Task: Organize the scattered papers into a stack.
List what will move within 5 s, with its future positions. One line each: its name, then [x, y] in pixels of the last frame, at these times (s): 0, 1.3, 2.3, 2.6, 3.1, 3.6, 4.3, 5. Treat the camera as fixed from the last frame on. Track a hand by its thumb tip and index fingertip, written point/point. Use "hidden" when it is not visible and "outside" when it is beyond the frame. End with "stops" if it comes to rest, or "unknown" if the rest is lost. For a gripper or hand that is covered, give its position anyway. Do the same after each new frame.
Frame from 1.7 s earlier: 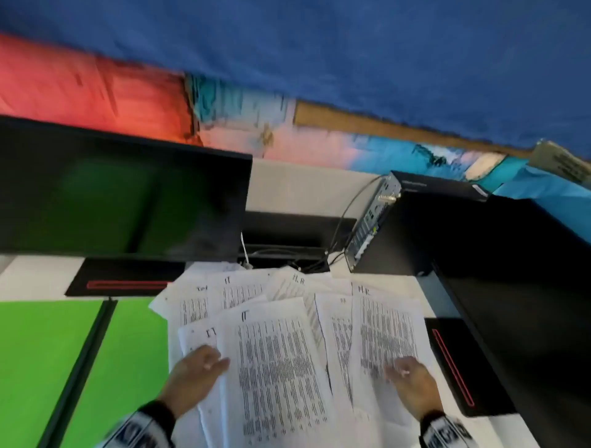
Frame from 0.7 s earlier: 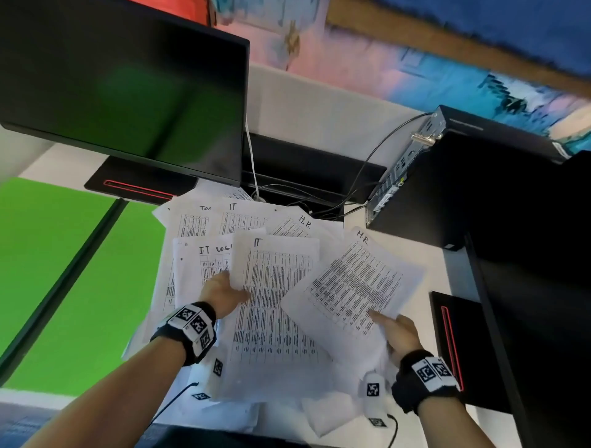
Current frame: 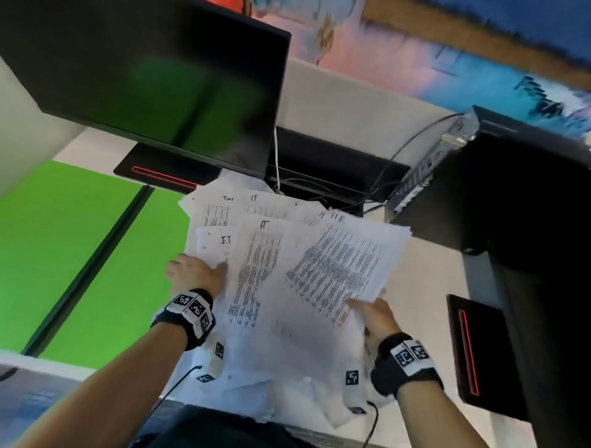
paper stack headed HR: [328, 277] [321, 278] [392, 196] [435, 109] [318, 205] [309, 165] [294, 233] [295, 210]
left hand: [224, 263]/[183, 263] [289, 259]/[266, 264] [304, 235]/[290, 240] [331, 170]/[305, 133] [294, 190]/[286, 172] [251, 162]/[262, 152] [242, 219]/[232, 204] [252, 208]/[243, 192]
right hand: [347, 298]/[361, 297] [340, 289]/[354, 287] [417, 222]/[427, 209] [437, 183]/[478, 156] [339, 223]/[346, 209] [375, 212]/[376, 202] [341, 251]/[346, 243] [342, 226]/[351, 214]

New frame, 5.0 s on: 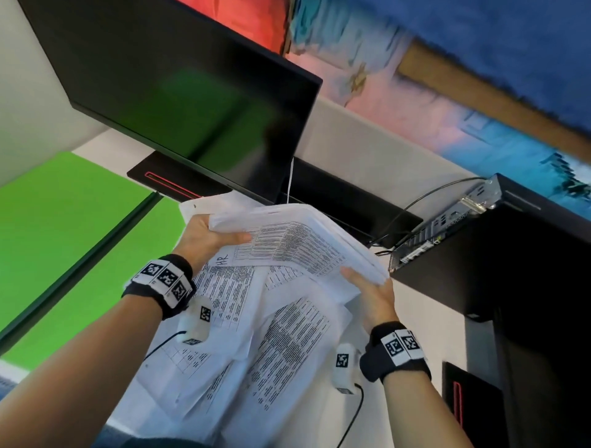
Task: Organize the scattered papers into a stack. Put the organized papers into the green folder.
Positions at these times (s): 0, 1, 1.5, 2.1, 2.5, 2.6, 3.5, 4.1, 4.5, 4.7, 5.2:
paper stack headed HR: [295, 248] [307, 246] [286, 261] [357, 306] [420, 372] [416, 371] [378, 336] stops
paper stack headed Task List: [226, 296] [226, 296] [226, 296] [226, 296] [226, 296] [226, 296] [203, 272] [207, 279] [200, 268] [210, 276] [257, 298]
left hand: [251, 239]/[246, 220] [247, 224]/[242, 226] [251, 257]/[233, 235] [292, 218]/[280, 215] [283, 290]/[276, 291] [282, 295]/[275, 296] [207, 260]/[182, 259] [219, 282]/[202, 271] [202, 264]/[203, 258] [211, 265]/[199, 256] [251, 305]/[244, 283]
right hand: [342, 272]/[353, 261] [374, 265]/[372, 247] [332, 304]/[343, 291] [414, 345]/[413, 343] [420, 422]/[411, 434] [415, 416]/[416, 435] [308, 321]/[342, 325] [308, 275]/[318, 276] [360, 305]/[358, 315] [301, 369]/[317, 377] [302, 331]/[314, 330]

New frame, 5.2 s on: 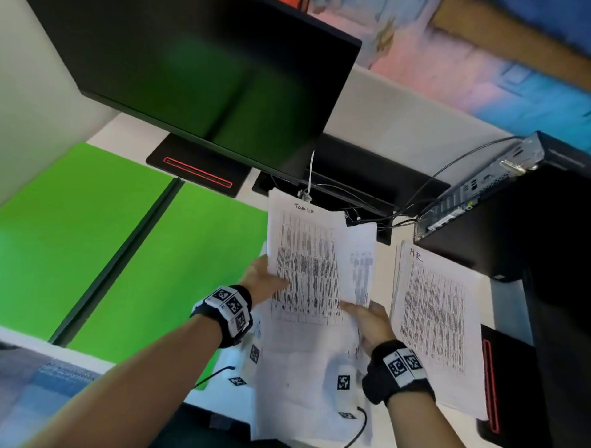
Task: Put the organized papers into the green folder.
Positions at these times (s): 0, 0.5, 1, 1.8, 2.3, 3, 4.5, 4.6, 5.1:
paper stack headed Task List: [309, 277] [394, 157] [334, 203] [318, 261] [347, 242] [435, 328] [399, 215] [366, 230] [330, 214]
left hand: [288, 282]/[278, 262] [326, 188]/[302, 149] [280, 164]/[278, 149] [269, 244]/[254, 221] [292, 206]/[294, 207] [379, 270]/[366, 253] [354, 235]/[345, 218] [336, 239]/[324, 216] [298, 206]/[293, 186]
right hand: [340, 303]/[349, 302] [389, 227]/[409, 194] [361, 261]/[384, 247] [361, 279]/[374, 269] [398, 266]/[419, 246] [462, 348]/[467, 361] [402, 262]/[417, 243] [377, 270]/[392, 247] [374, 276]/[375, 263]

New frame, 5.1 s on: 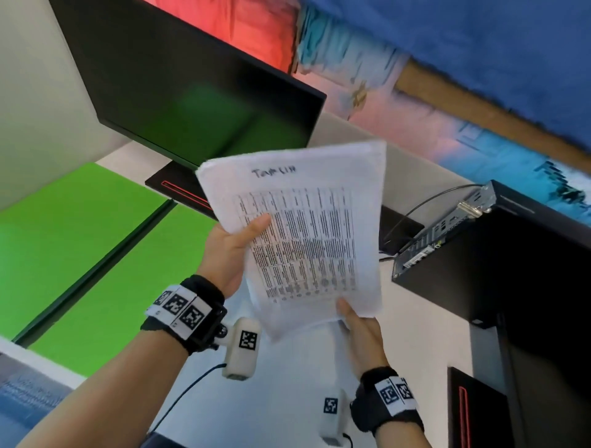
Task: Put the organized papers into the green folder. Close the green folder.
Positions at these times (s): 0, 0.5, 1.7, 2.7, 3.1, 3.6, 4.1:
paper stack headed Task List: [300, 238] [307, 249] [233, 227] [195, 289] [223, 310] [223, 310] hidden
green folder: [97, 270] [97, 270] [97, 270] [94, 276] [55, 281] [176, 313] [166, 295]
left hand: [266, 225]/[266, 209] [227, 248]/[227, 224] [120, 182]/[99, 167] outside outside [208, 295]/[194, 284] [227, 331]/[222, 287]
right hand: [337, 301]/[344, 291] [366, 271]/[369, 257] [251, 233]/[250, 222] [199, 293]/[205, 306] [237, 296]/[237, 313] [258, 335]/[251, 343] [274, 363]/[269, 370]

